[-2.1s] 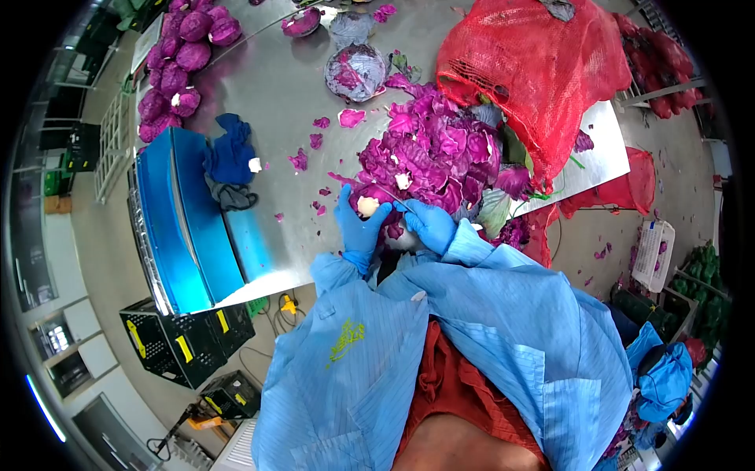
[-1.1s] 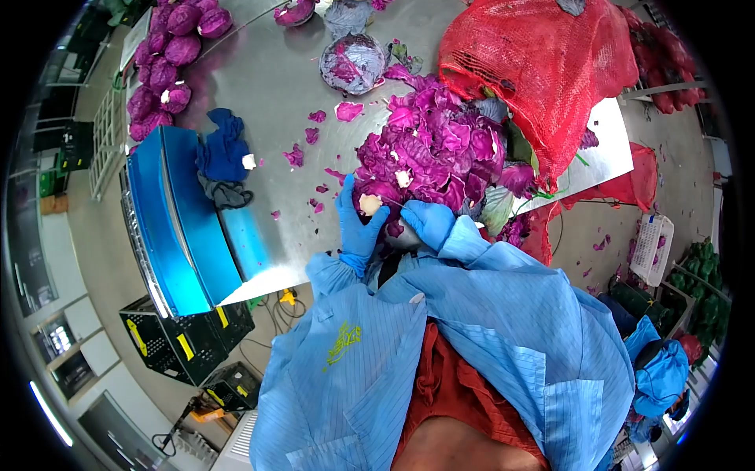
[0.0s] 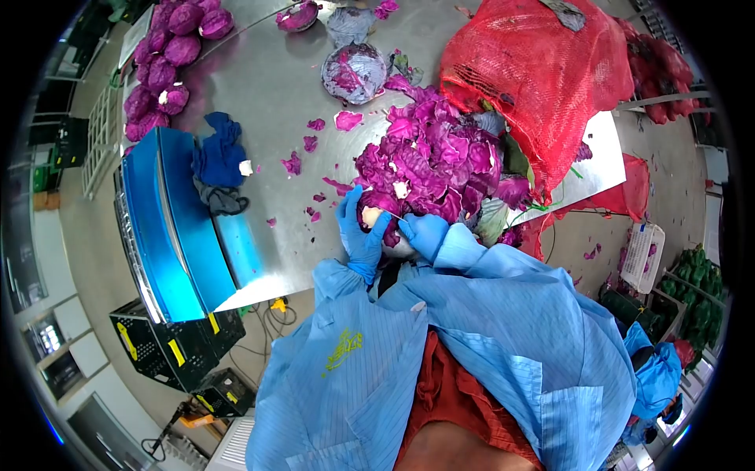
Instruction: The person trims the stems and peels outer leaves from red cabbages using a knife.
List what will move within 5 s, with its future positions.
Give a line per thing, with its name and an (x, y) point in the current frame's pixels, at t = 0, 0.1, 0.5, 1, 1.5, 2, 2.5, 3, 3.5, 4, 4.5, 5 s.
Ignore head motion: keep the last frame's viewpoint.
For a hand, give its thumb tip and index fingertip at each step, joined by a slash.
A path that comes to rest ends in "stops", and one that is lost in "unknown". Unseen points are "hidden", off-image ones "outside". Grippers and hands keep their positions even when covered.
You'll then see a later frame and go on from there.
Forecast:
red cabbage head: (377, 213) (377, 212) (375, 212) (376, 218) (375, 231) (367, 233) (365, 234) (364, 233) (362, 233) (358, 229) stops
curved knife with wooden handle: (399, 218) (399, 218) (395, 212) (430, 168) (402, 186) (407, 179) (382, 212) (381, 212) (398, 205) (416, 181) (389, 195) (399, 196)
left hand: (388, 215)/(358, 189) (388, 216)/(359, 189) (386, 210)/(354, 189) (384, 217)/(354, 196) (385, 247)/(357, 213) (369, 243)/(339, 220) (365, 244)/(344, 220) (361, 239)/(345, 217) (354, 245)/(349, 217) (342, 246)/(347, 207) (347, 246)/(337, 203) (330, 231)/(348, 205)
right hand: (401, 238)/(409, 227) (402, 238)/(409, 227) (400, 226)/(405, 222) (426, 175)/(430, 178) (385, 210)/(397, 194) (390, 200)/(400, 165) (377, 226)/(379, 211) (379, 218)/(380, 213) (381, 216)/(377, 210) (397, 189)/(400, 182) (376, 211)/(383, 217) (383, 210)/(375, 172)

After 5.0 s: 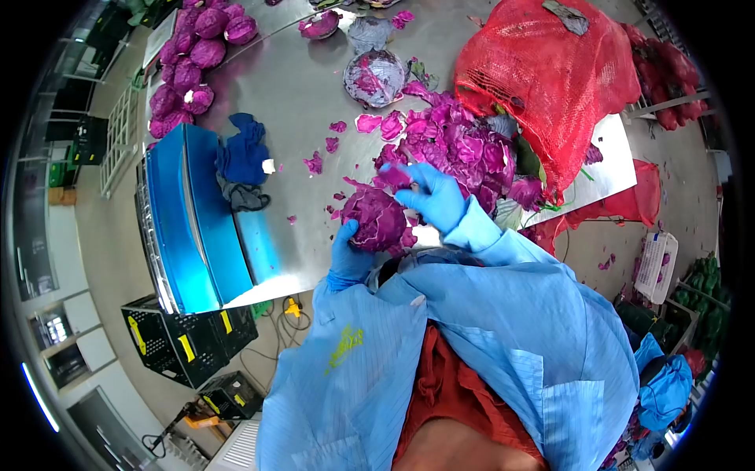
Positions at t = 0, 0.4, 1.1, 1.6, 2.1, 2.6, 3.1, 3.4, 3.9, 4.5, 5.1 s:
red cabbage head: (374, 219) (376, 223) (390, 247) (384, 248) (386, 245) (379, 234) (391, 226) (386, 225) (385, 232) stops
curved knife with wooden handle: (416, 187) (426, 180) (427, 182) (448, 171) (417, 209) (406, 228) (427, 188) (401, 207) (402, 226) (430, 180) (411, 216)
left hand: (351, 221)/(368, 199) (358, 221)/(364, 201) (393, 255)/(382, 214) (381, 263)/(373, 215) (382, 260)/(375, 213) (355, 222)/(374, 211) (365, 226)/(387, 220) (356, 218)/(374, 205) (362, 222)/(370, 208) (352, 223)/(375, 211) (362, 220)/(381, 211)
right hand: (401, 200)/(394, 165) (410, 187)/(407, 168) (407, 189)/(409, 201) (429, 177)/(429, 167) (396, 210)/(398, 207) (398, 242)/(377, 216) (402, 210)/(397, 194) (387, 236)/(388, 183) (399, 223)/(392, 194) (413, 193)/(421, 151) (406, 216)/(393, 197)

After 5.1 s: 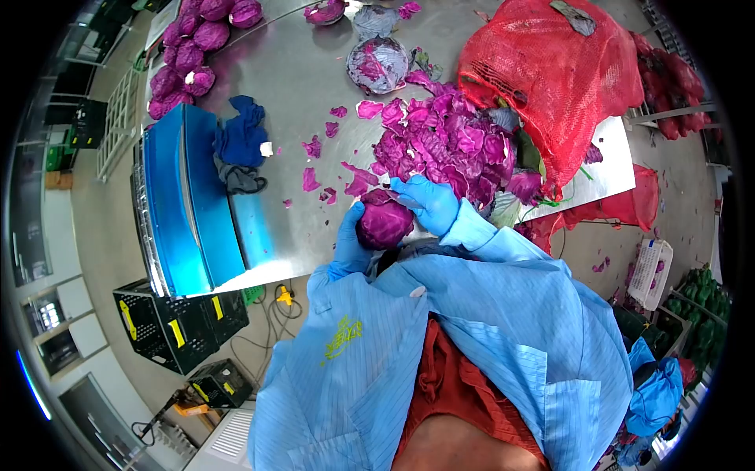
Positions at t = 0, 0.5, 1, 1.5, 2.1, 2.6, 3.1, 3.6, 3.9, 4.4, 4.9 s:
red cabbage head: (383, 220) (382, 222) (388, 227) (391, 227) (391, 227) (393, 226) (394, 223) (396, 225) (389, 226) (374, 205) (389, 190)
curved knife with wooden handle: (409, 201) (424, 183) (407, 214) (439, 180) (405, 205) (410, 201) (421, 198) (433, 197) (459, 170) (426, 182) (430, 190)
left hand: (359, 203)/(378, 196) (357, 206)/(372, 195) (377, 212)/(369, 204) (375, 211)/(373, 202) (389, 217)/(374, 201) (390, 212)/(377, 202) (392, 209)/(382, 195) (393, 215)/(386, 197) (373, 212)/(371, 201) (337, 194)/(370, 183) (357, 186)/(372, 169)
right hand: (404, 202)/(392, 182) (409, 203)/(400, 154) (400, 217)/(387, 193) (416, 182)/(412, 186) (399, 223)/(383, 196) (401, 206)/(391, 197) (406, 202)/(398, 190) (409, 198)/(406, 195) (430, 169)/(430, 161) (402, 189)/(395, 170) (413, 158)/(419, 187)

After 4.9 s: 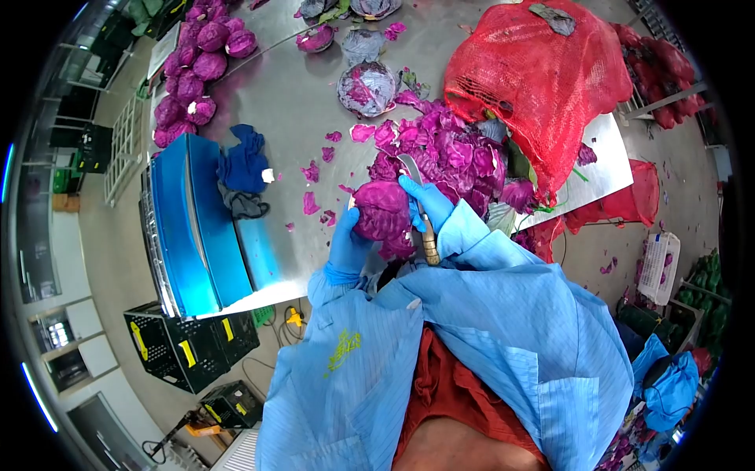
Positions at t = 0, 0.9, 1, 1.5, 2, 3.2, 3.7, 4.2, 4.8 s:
red cabbage head: (381, 210) (383, 217) (377, 211) (349, 209) (359, 206) (376, 214) (381, 218) (383, 221) (370, 217)
curved knife with wooden handle: (420, 206) (419, 212) (418, 211) (421, 209) (425, 199) (413, 213) (422, 201) (428, 193) (435, 200)
left hand: (349, 207)/(364, 190) (367, 233)/(360, 184) (354, 224)/(363, 187) (376, 213)/(363, 194) (324, 205)/(360, 190) (342, 210)/(374, 199) (345, 209)/(381, 200) (377, 221)/(381, 199) (353, 216)/(369, 197)
right hand: (402, 177)/(409, 204) (404, 177)/(413, 208) (398, 181)/(404, 214) (402, 191)/(387, 209) (400, 204)/(393, 195) (390, 223)/(382, 189) (395, 215)/(392, 203) (402, 198)/(401, 199) (413, 199)/(401, 196)

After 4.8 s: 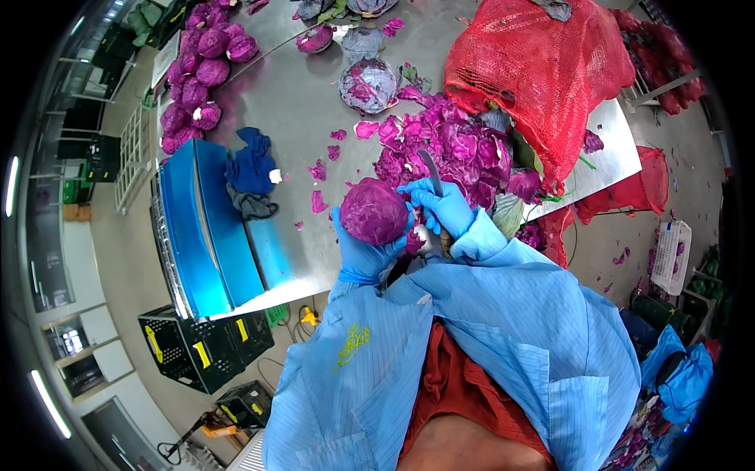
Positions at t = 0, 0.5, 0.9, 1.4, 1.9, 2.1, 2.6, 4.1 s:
red cabbage head: (374, 212) (372, 211) (373, 211) (373, 208) (380, 205) (381, 209) (391, 207) (390, 197)
curved knife with wooden handle: (439, 193) (426, 203) (433, 200) (430, 195) (424, 194) (421, 200) (410, 216) (409, 211)
left hand: (356, 211)/(374, 193) (332, 215)/(369, 193) (340, 222)/(370, 192) (347, 217)/(368, 194) (388, 227)/(358, 190) (390, 227)/(356, 195) (407, 218)/(365, 190) (400, 205)/(367, 182)
right hand: (417, 192)/(405, 190) (401, 215)/(397, 190) (403, 209)/(401, 198) (404, 200)/(402, 194) (406, 200)/(408, 198) (408, 204)/(410, 201) (412, 223)/(414, 222) (409, 216)/(419, 219)

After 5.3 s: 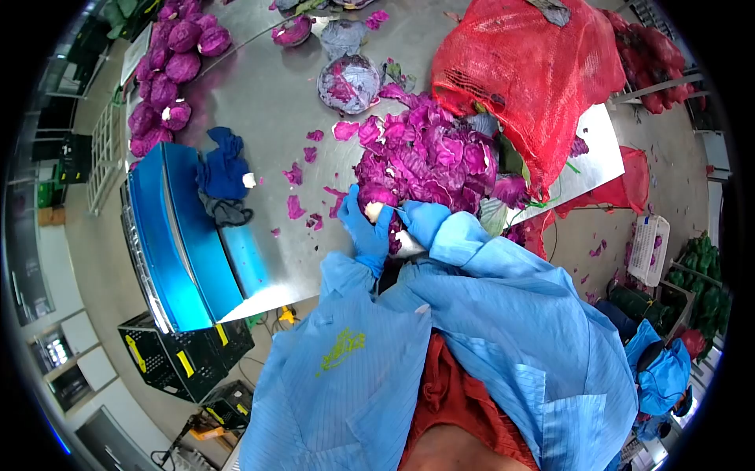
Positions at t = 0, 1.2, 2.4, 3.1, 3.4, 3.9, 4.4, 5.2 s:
red cabbage head: (377, 204) (370, 211) (360, 234) (360, 236) (363, 237) (369, 240) (375, 243) (368, 239)
curved knife with wooden handle: (398, 208) (414, 170) (386, 203) (393, 217) (389, 222) (403, 221) (406, 219) (398, 241)
left hand: (389, 207)/(351, 187) (377, 219)/(350, 192) (353, 236)/(344, 218) (361, 250)/(342, 211) unknown
right hand: (401, 215)/(407, 213) (407, 168)/(409, 174) (373, 205)/(377, 214) (378, 228)/(374, 206) (387, 229)/(387, 215) (389, 226)/(387, 212) (399, 223)/(397, 213) (384, 259)/(367, 232)

